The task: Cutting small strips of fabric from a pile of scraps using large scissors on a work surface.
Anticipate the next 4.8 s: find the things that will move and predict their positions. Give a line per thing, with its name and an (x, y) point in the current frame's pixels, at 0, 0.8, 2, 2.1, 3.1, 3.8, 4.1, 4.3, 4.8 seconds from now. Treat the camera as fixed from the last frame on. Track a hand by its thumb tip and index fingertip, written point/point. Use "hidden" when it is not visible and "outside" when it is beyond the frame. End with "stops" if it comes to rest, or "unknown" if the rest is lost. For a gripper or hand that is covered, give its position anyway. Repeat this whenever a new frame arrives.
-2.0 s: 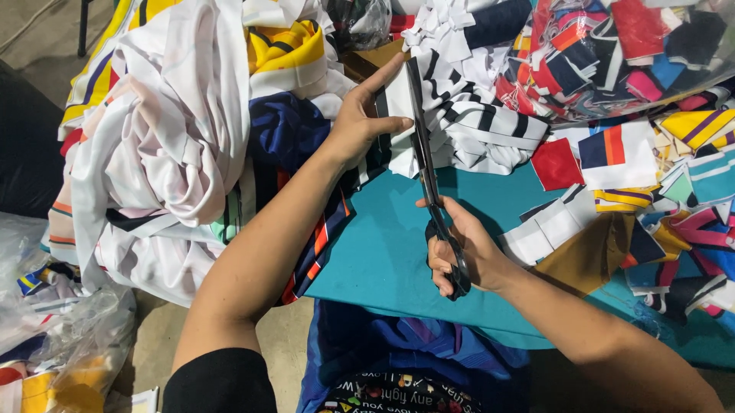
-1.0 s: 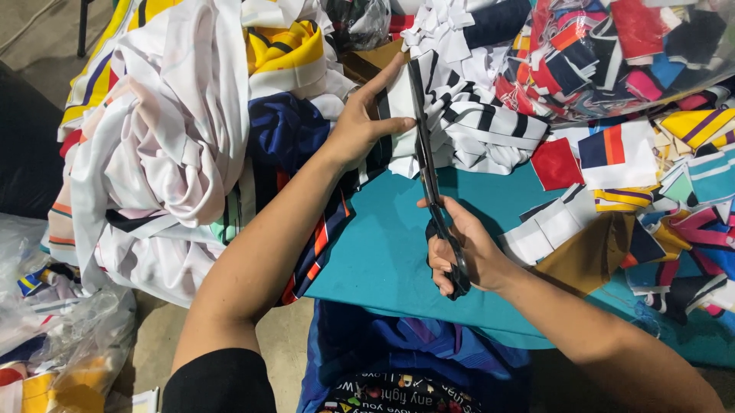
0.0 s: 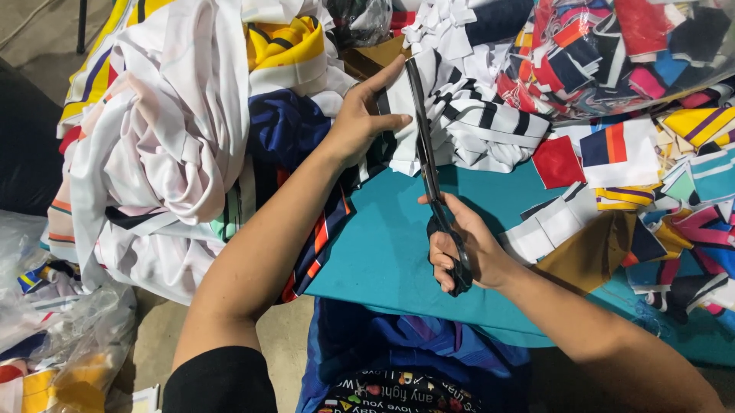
left hand: (409, 121)/(403, 57) (408, 104)/(402, 56) (408, 126)/(405, 53) (407, 128)/(406, 51) (406, 120)/(405, 55) (406, 125)/(406, 53) (394, 80)/(394, 50) (397, 99)/(390, 52) (404, 119)/(401, 53)

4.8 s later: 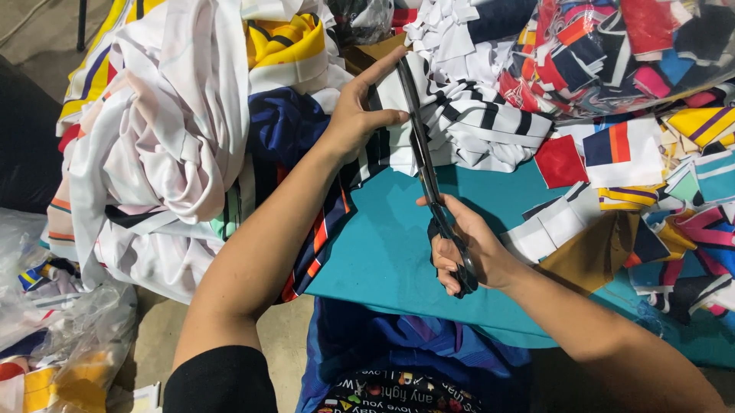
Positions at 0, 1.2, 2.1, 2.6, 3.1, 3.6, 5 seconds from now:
large black scissors: (432, 186) (430, 185) (431, 173) (416, 163) stops
white fabric strip with black stripe: (394, 108) (394, 107) (390, 96) (382, 100) stops
left hand: (405, 117)/(403, 50) (405, 120)/(402, 50) (393, 80)/(394, 24) (390, 88)/(383, 23) (392, 106)/(385, 33) (393, 110)/(383, 33) (395, 107)/(379, 31)
right hand: (437, 244)/(416, 209) (429, 229)/(414, 208) (458, 240)/(413, 193) (439, 224)/(408, 194) (437, 228)/(408, 201) (426, 225)/(405, 198) (432, 224)/(404, 196)

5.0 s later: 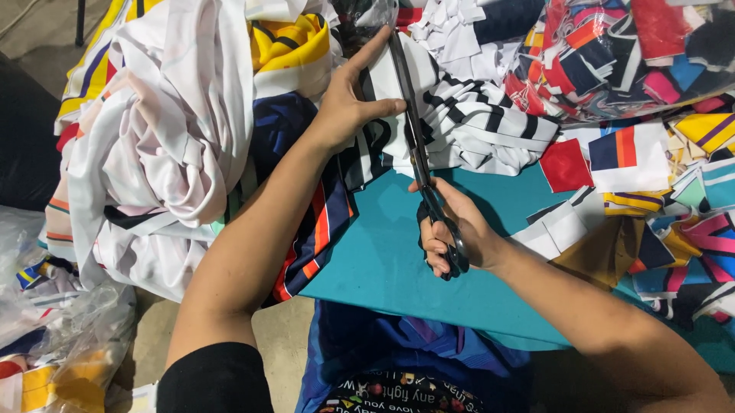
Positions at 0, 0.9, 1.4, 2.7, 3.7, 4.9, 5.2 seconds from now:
left hand: (402, 107)/(387, 29) (404, 109)/(387, 32) (389, 80)/(383, 33) (398, 103)/(388, 31) stops
right hand: (439, 226)/(409, 197) (428, 224)/(409, 196) (412, 230)/(405, 193) (436, 224)/(408, 191) stops

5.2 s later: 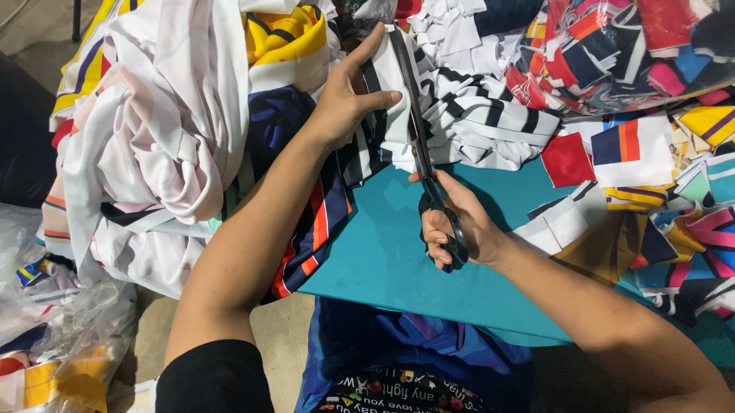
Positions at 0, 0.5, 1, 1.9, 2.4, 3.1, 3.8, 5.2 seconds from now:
left hand: (400, 97)/(385, 25) (391, 77)/(387, 32) (395, 93)/(387, 27) (362, 78)/(390, 49) (358, 64)/(378, 44) (393, 79)/(385, 34) (408, 93)/(395, 39) (411, 107)/(401, 45)

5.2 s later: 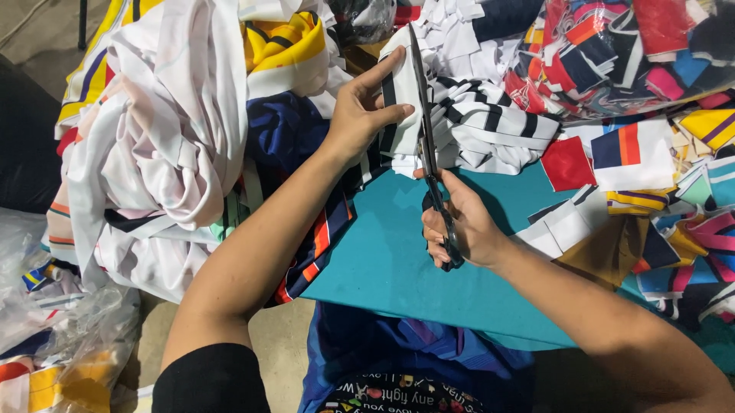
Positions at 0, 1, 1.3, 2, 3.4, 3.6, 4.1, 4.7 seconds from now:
large black scissors: (430, 157) (418, 165) (421, 162) (424, 160) (423, 159) (424, 158) (459, 122) (473, 137)
white fabric strip with black stripe: (403, 98) (386, 106) (388, 106) (397, 107) (400, 108) (401, 110) (418, 131) (452, 148)
left hand: (412, 112)/(402, 51) (377, 60)/(380, 60) (375, 62)/(369, 60) (385, 73)/(382, 82) (391, 81)/(390, 87) (397, 91)/(404, 87) (424, 145)/(434, 115) (456, 149)/(467, 141)
right hand: (423, 216)/(412, 179) (414, 225)/(405, 185) (435, 222)/(408, 185) (434, 222)/(409, 183) (412, 221)/(407, 176) (418, 222)/(408, 176) (450, 189)/(479, 118) (532, 182)/(528, 116)

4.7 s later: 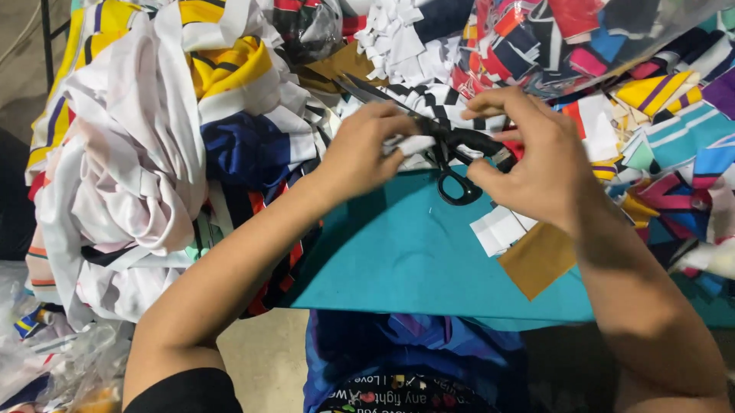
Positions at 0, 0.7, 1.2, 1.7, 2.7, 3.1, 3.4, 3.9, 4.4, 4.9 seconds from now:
white fabric strip with black stripe: (408, 147) (475, 197) (474, 219) (491, 162) (380, 142) (377, 143) (364, 136) (390, 130) (427, 155) (457, 153)
left hand: (412, 148)/(420, 139) (360, 92)/(353, 102) (454, 189)/(482, 182) (405, 155)/(396, 142) (341, 104)/(344, 103) (337, 106)/(343, 96) (319, 98)/(327, 81) (322, 94)/(326, 88) (339, 113)/(341, 133) (390, 154)/(390, 148)
right hand: (482, 169)/(468, 109) (512, 235)/(490, 232) (471, 222)/(444, 197) (496, 172)/(479, 161) (395, 171)/(392, 165) (404, 179)/(420, 188) (392, 186)/(407, 183) (443, 163)/(439, 159) (478, 153)/(469, 148) (504, 141)/(496, 140)

